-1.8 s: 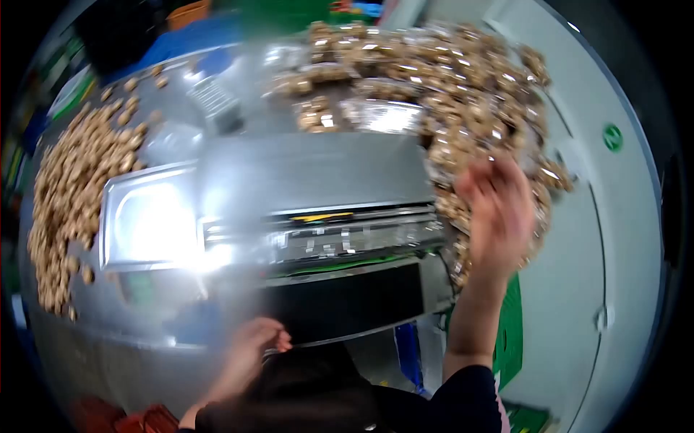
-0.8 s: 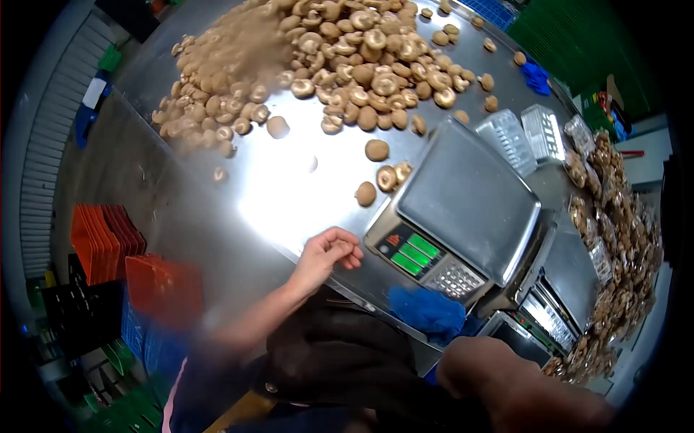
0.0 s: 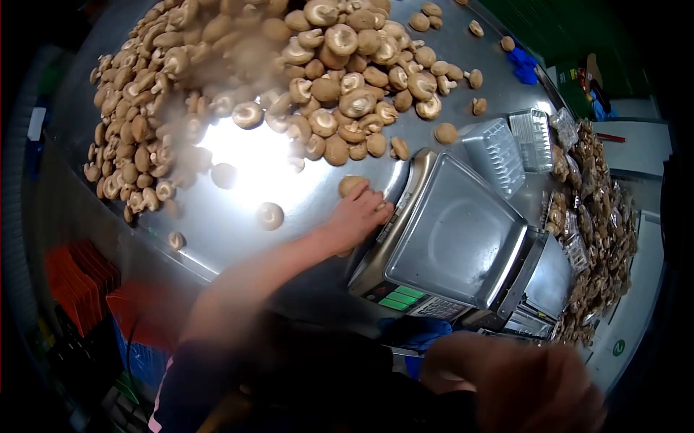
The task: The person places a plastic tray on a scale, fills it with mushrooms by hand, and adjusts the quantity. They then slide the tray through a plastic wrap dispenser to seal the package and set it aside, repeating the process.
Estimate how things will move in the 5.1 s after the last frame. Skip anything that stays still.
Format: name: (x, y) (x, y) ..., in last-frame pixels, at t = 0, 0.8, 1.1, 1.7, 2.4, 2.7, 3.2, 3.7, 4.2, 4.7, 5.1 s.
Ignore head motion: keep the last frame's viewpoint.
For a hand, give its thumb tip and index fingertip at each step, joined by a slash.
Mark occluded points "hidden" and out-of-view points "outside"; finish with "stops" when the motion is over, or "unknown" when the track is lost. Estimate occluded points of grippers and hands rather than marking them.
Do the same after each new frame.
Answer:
clear plastic tray: (493, 156) (491, 152) (493, 149) (499, 164) (322, 194) (342, 117) (327, 130) (426, 221) (452, 249) stops
left hand: (369, 225)/(386, 205) (283, 169)/(297, 149) (301, 186)/(303, 161) (323, 233)/(316, 200) (284, 189)/(288, 183) (312, 124)/(315, 117) (295, 145)/(293, 131) (392, 257)/(392, 244) (423, 267)/(416, 249) (459, 266)/(472, 233) (269, 203)/(246, 182)
right hand: outside (497, 179)/(522, 152) (494, 179)/(521, 153) (522, 180)/(522, 160) (350, 204)/(360, 194) (383, 115)/(387, 109) (391, 132)/(389, 124) (477, 236)/(473, 223) (493, 275)/(495, 260) (492, 261)/(505, 240) (442, 138)/(448, 107)

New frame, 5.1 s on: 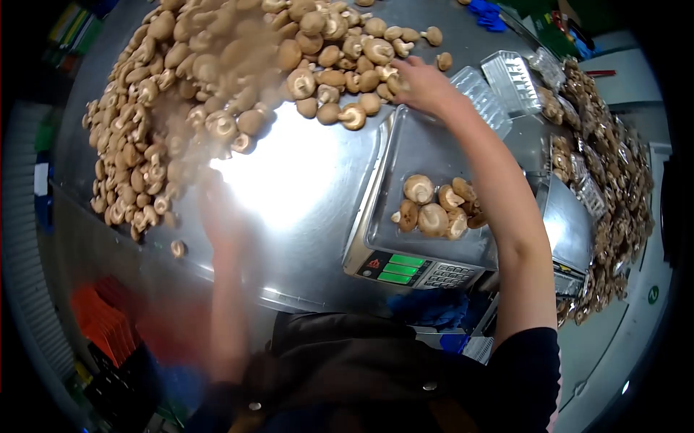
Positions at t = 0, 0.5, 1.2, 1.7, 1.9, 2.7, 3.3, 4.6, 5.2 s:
clear plastic tray: (436, 208) (436, 208) (436, 208) (436, 208) (436, 208) (436, 208) (436, 208) (446, 207) (557, 258)
large brown mushroom: (399, 82) (498, 121) (471, 215) (465, 215) (465, 215) (465, 215) (465, 215) (459, 210) (565, 260)
brown mushroom: hidden hidden hidden hidden hidden (411, 213) (413, 212) (409, 215) (537, 268)
left hand: (244, 192)/(221, 177) (268, 208)/(248, 188) (446, 229)/(460, 203) (269, 225)/(258, 210) (326, 242)/(313, 215) (421, 247)/(407, 219) (201, 251)/(185, 242) (394, 201)/(396, 187) (533, 255)/(534, 240)
right hand: (399, 94)/(398, 64) (496, 122)/(495, 103) (484, 228)/(491, 195) (503, 235)/(511, 218) (490, 237)/(500, 214) (482, 244)/(487, 225) (498, 249)/(498, 237) (480, 227)/(485, 201) (569, 271)/(579, 249)

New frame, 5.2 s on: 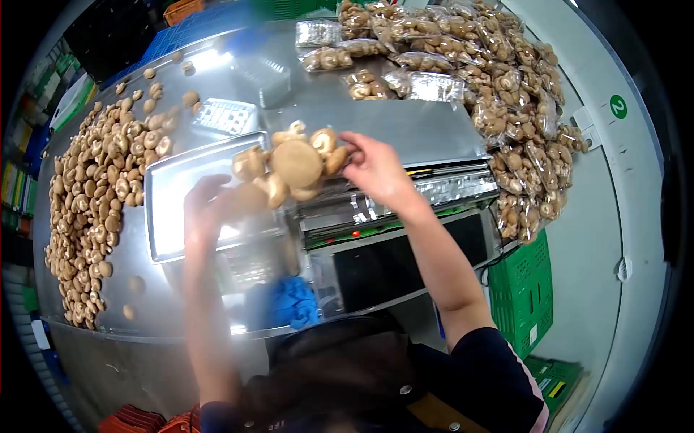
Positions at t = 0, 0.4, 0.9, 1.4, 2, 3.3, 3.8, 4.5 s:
clear plastic tray: (284, 171) (407, 136) (422, 135) (422, 135) (458, 202) (350, 319) (342, 342) (352, 382)
large brown mushroom: (296, 163) (418, 131) (429, 132) (429, 132) (471, 217) (349, 321) (347, 358) hidden
brown mushroom: (249, 199) (381, 147) (396, 145) (396, 145) (434, 227) hidden hidden hidden
clear plastic wrap sheet: hidden (411, 201) (406, 197) (451, 121) (437, 201) (355, 315) (341, 338) (358, 366)
left hand: (226, 192)/(228, 178) (359, 141)/(356, 134) (346, 202)/(368, 182) (316, 72)/(330, 63) (408, 183)/(405, 192) (258, 304)/(264, 327) (315, 329)/(318, 329) (348, 394)/(378, 382)
right hand: (349, 169)/(342, 137) (448, 148)/(442, 122) (486, 179)/(472, 168) (532, 105)/(527, 95) (493, 180)/(492, 190) (423, 280)/(428, 298) (360, 337)/(360, 334) (335, 334)/(325, 328)

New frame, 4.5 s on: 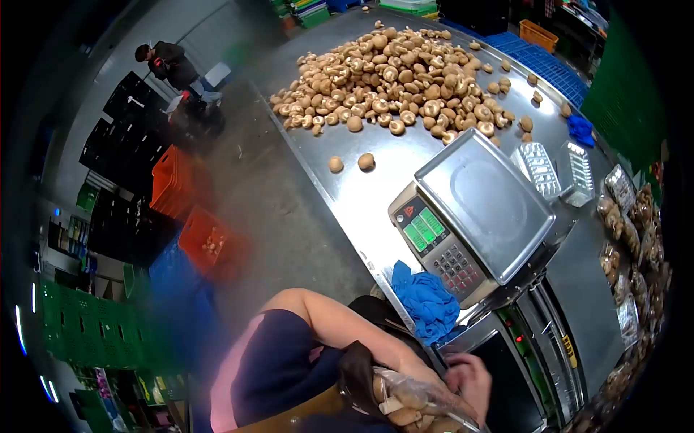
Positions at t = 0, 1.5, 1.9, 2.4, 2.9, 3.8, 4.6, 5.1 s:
clear plastic tray: (536, 170) (536, 170) (536, 170) (527, 163) (526, 157) (515, 136) (339, 137) (334, 102)
left hand: (435, 409)/(440, 422) (453, 320)/(453, 328) (374, 194)/(378, 201) (373, 162)/(376, 146) (370, 127)/(368, 115) (374, 136)/(379, 129) (318, 139)/(320, 140) (319, 111)/(319, 107)
right hand: (455, 370)/(454, 360) (612, 321)/(596, 330) (527, 182)/(528, 180) (527, 176)/(546, 159) (521, 169)/(546, 157) (535, 125)/(533, 112) (357, 136)/(359, 135) (355, 104)/(355, 104)

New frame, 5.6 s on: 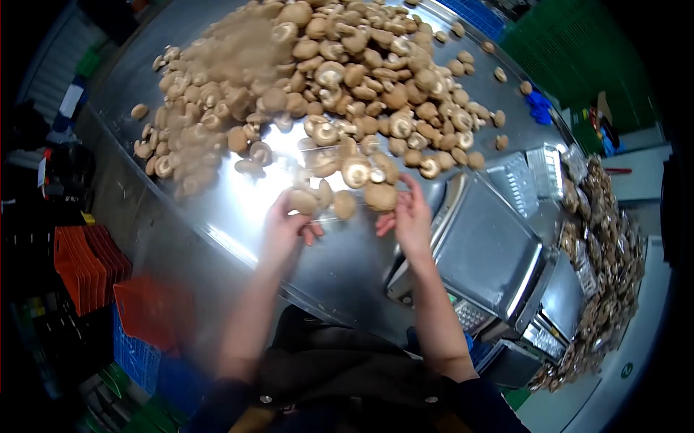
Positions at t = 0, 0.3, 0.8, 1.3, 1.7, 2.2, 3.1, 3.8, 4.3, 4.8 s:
clear plastic tray: (343, 186) (468, 242) (487, 256) stops
large brown mushroom: hidden hidden hidden hidden (518, 268) (488, 254) (488, 254) (488, 254) (488, 254) (481, 249)
large brown mushroom: hidden hidden hidden hidden hidden hidden hidden hidden (504, 302) (500, 260)
left hand: (308, 217)/(308, 190) (436, 256)/(438, 236) (354, 201)/(349, 177) (333, 173)/(323, 162) (478, 271)/(494, 250) (474, 267)/(483, 239) (271, 225)/(262, 209) (215, 214)/(211, 205) (467, 292)/(477, 275) (445, 245)/(450, 223)
right hand: (400, 195)/(398, 177) (496, 262)/(500, 248) (516, 276)/(526, 257) (352, 172)/(353, 153) (505, 279)/(530, 265) (526, 290)/(534, 275) (510, 302)/(515, 290) (470, 319)/(473, 311) (502, 306)/(509, 283) (521, 273)/(530, 264)

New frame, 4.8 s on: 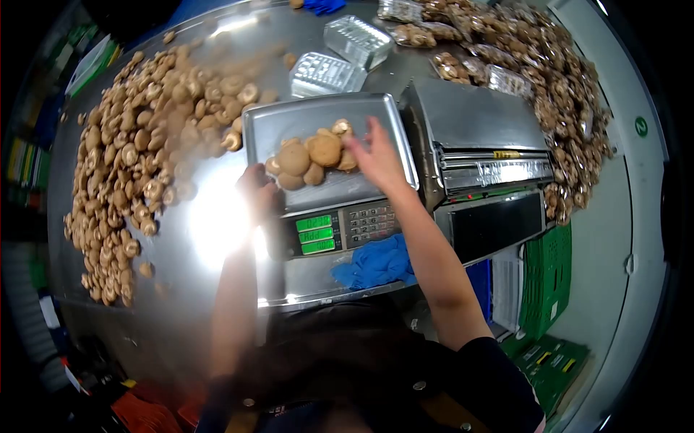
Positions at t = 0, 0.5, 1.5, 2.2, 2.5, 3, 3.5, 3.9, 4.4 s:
clear plastic tray: (310, 157) (406, 141) (523, 126) (523, 135) (555, 176) (514, 212) (474, 281) (530, 298) (523, 286)
large brown mushroom: (294, 159) (389, 143) (516, 121) (518, 141) (552, 175) (508, 220) (461, 285) (520, 304) (515, 285)
large brown mushroom: (324, 149) (417, 136) (517, 123) (520, 142) (552, 177) (512, 221) (480, 285) (536, 297) (522, 276)
clear plastic wrap sheet: hidden (527, 172) (533, 168) (531, 136) (548, 174) (511, 209) (469, 280) (520, 301) (513, 286)
left hand: (268, 185)/(261, 165) (357, 178)/(339, 150) (498, 169)/(510, 159) (496, 116)/(483, 117) (525, 152)/(518, 168) (485, 210)/(477, 216) (435, 276)/(436, 284) (511, 272)/(511, 267) (528, 271)/(527, 272)
right hand: (346, 139)/(365, 122) (434, 141)/(440, 115) (545, 166)/(540, 159) (535, 131)/(529, 119) (564, 178)/(562, 170) (531, 207)/(529, 206) (495, 261)/(497, 270) (510, 298)/(508, 300) (536, 264)/(520, 259)

